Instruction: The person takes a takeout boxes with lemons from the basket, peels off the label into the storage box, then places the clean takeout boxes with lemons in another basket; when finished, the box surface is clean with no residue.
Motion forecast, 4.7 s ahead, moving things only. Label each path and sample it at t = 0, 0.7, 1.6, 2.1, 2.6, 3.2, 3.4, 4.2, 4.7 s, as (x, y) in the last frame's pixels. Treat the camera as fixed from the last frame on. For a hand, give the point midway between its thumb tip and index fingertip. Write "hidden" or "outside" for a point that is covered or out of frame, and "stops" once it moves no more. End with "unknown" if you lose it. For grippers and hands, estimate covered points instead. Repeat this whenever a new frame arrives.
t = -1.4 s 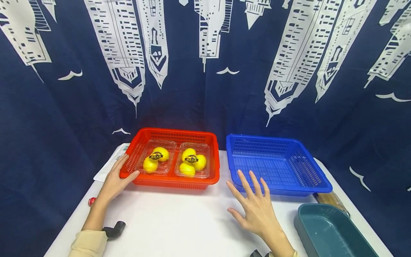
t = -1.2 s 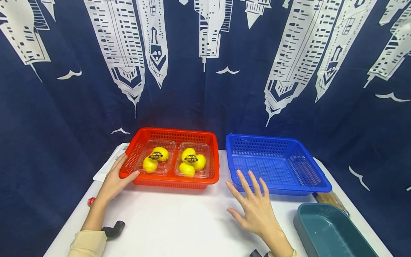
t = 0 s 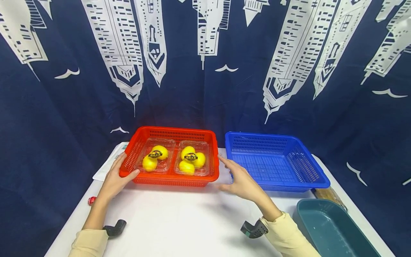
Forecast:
clear plastic box with three lemons: (192, 158) (192, 158) (191, 158) (189, 158) (187, 158) (190, 157) (190, 157) (190, 155) (195, 150)
round black and gold sticker label: (191, 157) (191, 157) (187, 157) (186, 157) (184, 157) (184, 157) (184, 156) (185, 152) (190, 148)
right hand: (221, 171) (200, 151) (196, 159) (196, 160) (196, 160) (200, 153) (196, 157) (198, 154) (207, 150)

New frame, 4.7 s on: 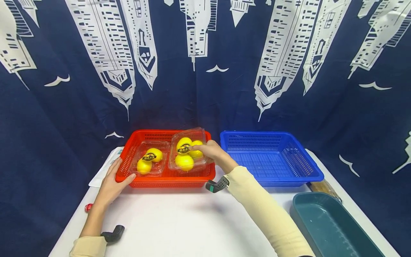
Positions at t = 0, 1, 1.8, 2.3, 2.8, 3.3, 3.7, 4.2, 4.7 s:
clear plastic box with three lemons: (189, 151) (210, 172) (218, 198) (223, 213) (223, 220) stops
round black and gold sticker label: (184, 149) (206, 170) (216, 199) (221, 215) (221, 222) stops
right hand: (201, 151) (220, 174) (231, 196) (235, 212) (237, 217) stops

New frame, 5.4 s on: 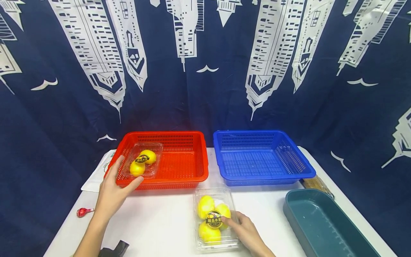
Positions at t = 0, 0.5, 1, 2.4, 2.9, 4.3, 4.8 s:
left hand: (136, 166) (181, 189) (195, 201) (202, 209) stops
right hand: (231, 214) (232, 215) (231, 214) (232, 214) (232, 213) (219, 209) (217, 213)

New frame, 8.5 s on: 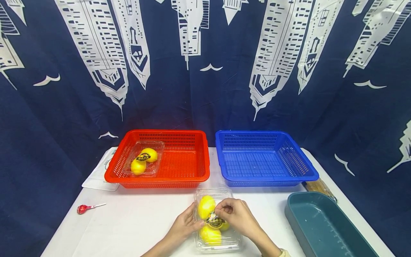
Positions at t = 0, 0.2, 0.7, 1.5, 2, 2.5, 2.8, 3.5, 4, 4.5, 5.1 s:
round black and gold sticker label: (215, 221) (215, 221) (216, 220) (216, 220) (217, 219) (216, 216) (216, 214) (254, 207) (295, 205) (308, 211) (304, 213)
right hand: (219, 212) (219, 213) (220, 213) (221, 212) (221, 212) (222, 210) (222, 208) (261, 201) (301, 199) (313, 206) (309, 208)

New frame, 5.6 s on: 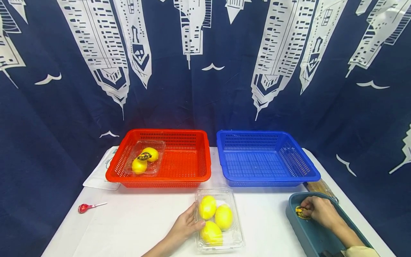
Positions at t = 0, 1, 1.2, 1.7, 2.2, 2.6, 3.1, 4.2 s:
right hand: (307, 211) (310, 207) (309, 206) (307, 203) (291, 204) (275, 206) (260, 213) (236, 208)

